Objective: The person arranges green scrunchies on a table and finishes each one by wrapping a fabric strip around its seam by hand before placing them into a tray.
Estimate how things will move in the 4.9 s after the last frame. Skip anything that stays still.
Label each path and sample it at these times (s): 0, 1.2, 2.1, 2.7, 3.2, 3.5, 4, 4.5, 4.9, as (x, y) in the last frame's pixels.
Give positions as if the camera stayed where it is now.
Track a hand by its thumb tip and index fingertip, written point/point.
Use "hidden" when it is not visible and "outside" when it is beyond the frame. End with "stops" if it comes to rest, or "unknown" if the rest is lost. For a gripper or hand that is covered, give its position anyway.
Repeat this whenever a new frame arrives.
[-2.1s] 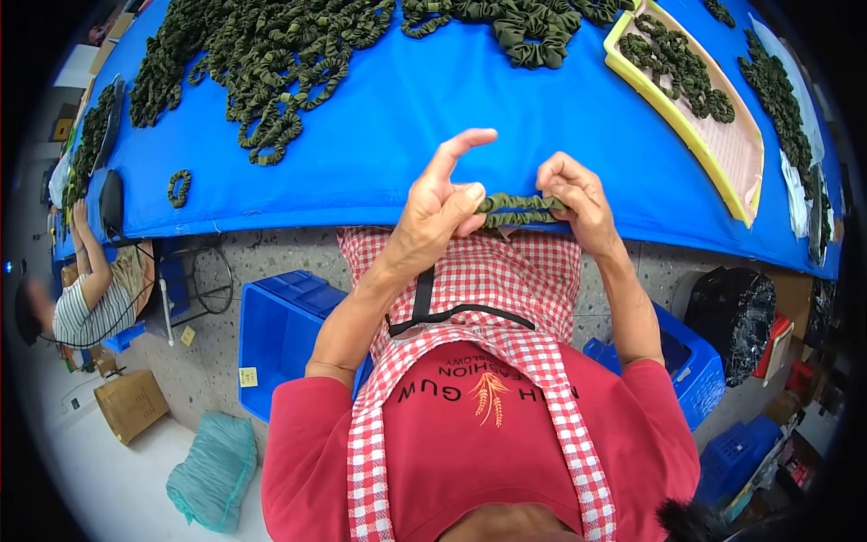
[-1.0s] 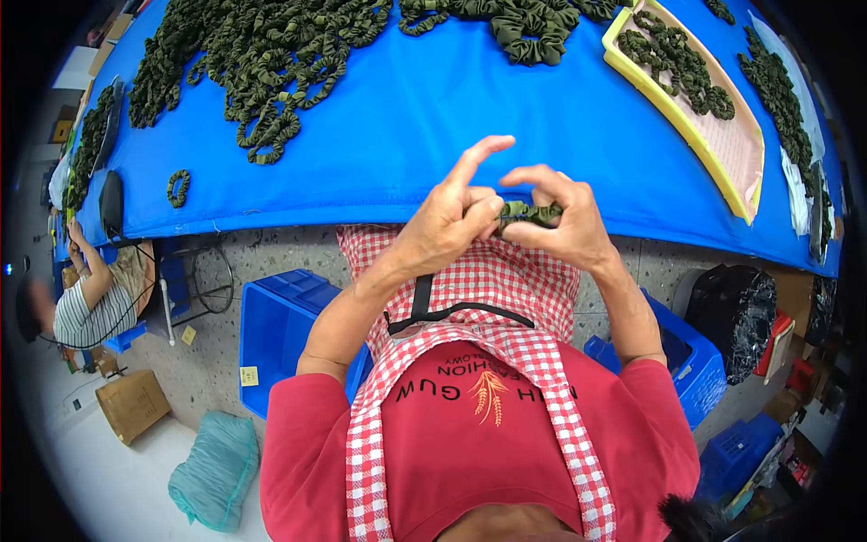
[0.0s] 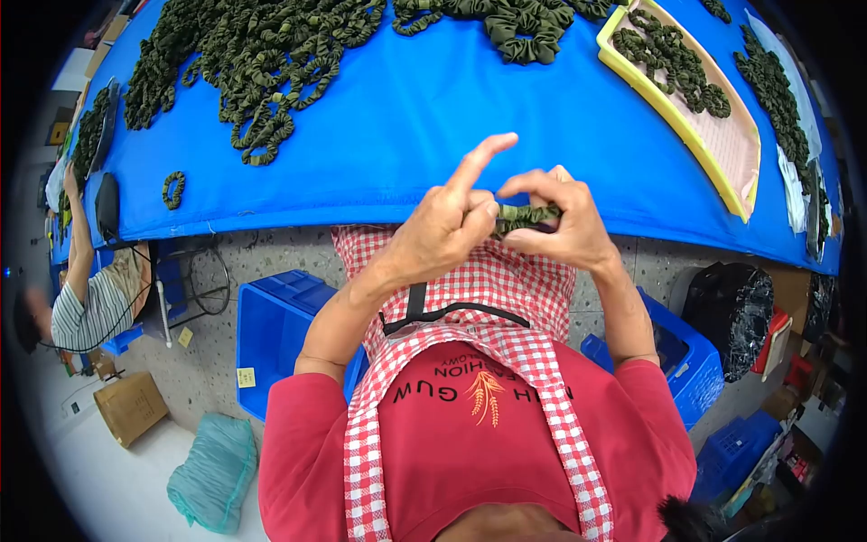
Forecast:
green scrunchie: (524, 218) (522, 207) (515, 215) (501, 215) (508, 211) (500, 214) (498, 206) (508, 216) (518, 209)
left hand: (489, 215)/(501, 139) (481, 199)/(493, 133) (482, 212)/(500, 150) (497, 211)/(516, 150) (498, 195)/(498, 136) (480, 197)/(490, 143) (462, 186)/(460, 118) (481, 213)/(487, 144) (487, 198)/(489, 129)
right hand: (527, 218)/(516, 201) (512, 215)/(514, 191) (514, 212)/(507, 197) (521, 215)/(502, 194) (519, 200)/(502, 165) (526, 209)/(514, 184) (532, 212)/(531, 188) (533, 210)/(519, 194) (498, 219)/(505, 202)

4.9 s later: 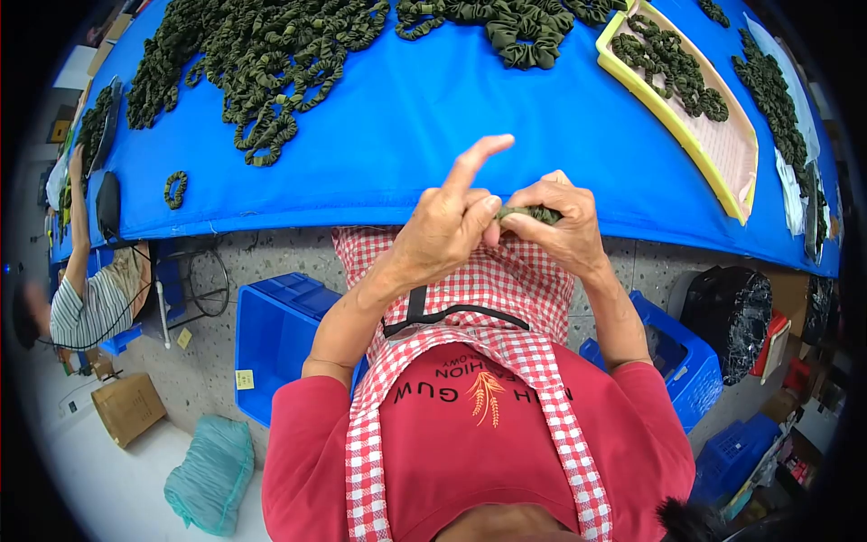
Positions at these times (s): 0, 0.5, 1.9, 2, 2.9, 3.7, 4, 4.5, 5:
green scrunchie: (526, 217) (513, 214) (501, 208) (496, 219) (504, 217) (498, 216) (498, 223) stops
left hand: (495, 206)/(498, 136) (486, 213)/(512, 157) (479, 194)/(480, 135) (465, 194)/(471, 137) (484, 209)/(491, 145) (468, 205)/(474, 142) (480, 209)/(487, 155) (481, 208)/(485, 146) (480, 207)/(482, 146)
right hand: (505, 226)/(512, 209) (515, 219)/(514, 208) (515, 206)/(498, 168) (536, 211)/(513, 181) (530, 205)/(510, 189) (498, 224)/(501, 210) (494, 234)/(496, 219) (491, 233)/(492, 213) (490, 229)/(499, 210)

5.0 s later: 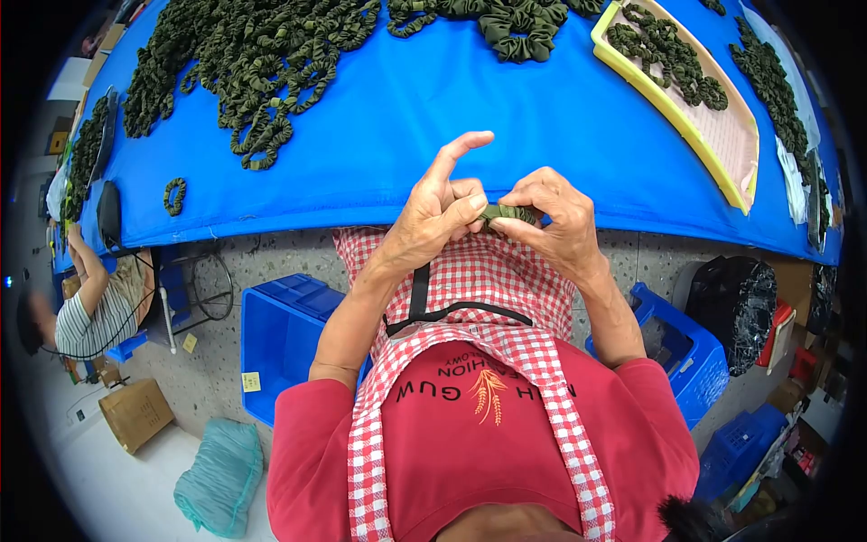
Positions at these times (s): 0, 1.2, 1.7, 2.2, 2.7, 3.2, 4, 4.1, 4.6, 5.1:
green scrunchie: (508, 215) (696, 96) (723, 134) stops
green scrunchie: hidden hidden (371, 97) (403, 98) (452, 94) (474, 138) (504, 162) (509, 159) (511, 162) (545, 172)
green scrunchie: hidden (345, 73) (403, 73) (403, 71) (422, 64) stops
green scrunchie: hidden hidden (321, 93) (343, 82) stops
left hand: (486, 200)/(484, 138) (396, 117)/(397, 102) (365, 105)/(358, 79) (389, 107)/(377, 72) (434, 114)/(417, 75) (456, 119)/(465, 103) (491, 136)/(482, 96) (483, 129)/(472, 84) (510, 150)/(500, 94) (526, 205)/(501, 87)
right hand: (496, 221)/(505, 202) (710, 87)/(710, 82) (545, 55)/(539, 44) (429, 68)/(417, 60) (482, 95)/(471, 76) (499, 144)/(489, 127) (501, 165)/(496, 147) (515, 152)/(510, 138) (529, 111)/(515, 108) (527, 98)/(510, 88)

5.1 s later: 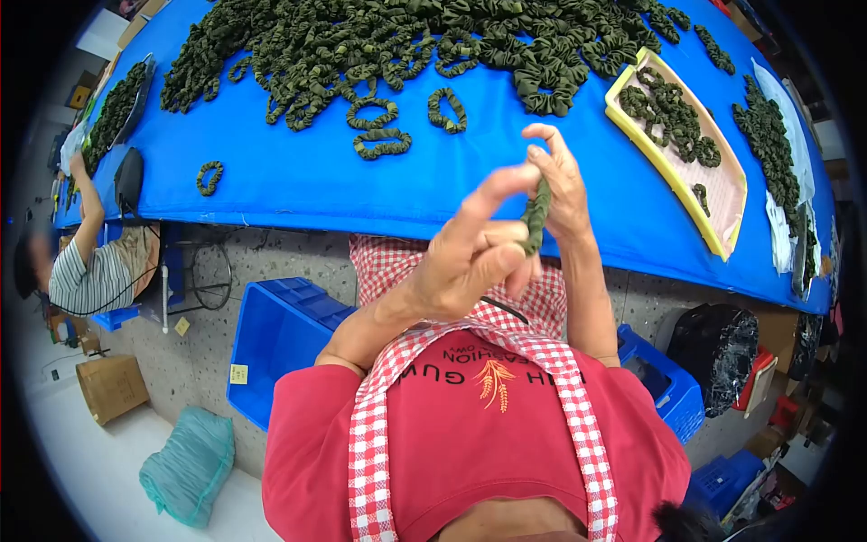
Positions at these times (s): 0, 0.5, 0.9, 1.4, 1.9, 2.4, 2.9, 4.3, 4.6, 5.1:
green scrunchie: (535, 217) (497, 145) (483, 270) (484, 196) (489, 206) (495, 223) (512, 224) (506, 232) (492, 227) (507, 225)
left hand: (513, 244)/(507, 142) (479, 147)/(456, 102) (422, 259)/(449, 208) (450, 181)/(471, 146) (471, 189)/(487, 176) (489, 201)/(505, 162) (493, 212)/(498, 157) (483, 221)/(499, 167) (475, 220)/(489, 166) (477, 213)/(481, 157)
right hand: (532, 147)/(518, 136) (499, 179)/(503, 162) (544, 267)/(555, 263) (522, 218)/(517, 202) (502, 209)/(504, 163) (514, 223)/(497, 180) (503, 217)/(499, 205) (502, 228)/(497, 207) (499, 232)/(494, 214) (503, 235)/(502, 214)

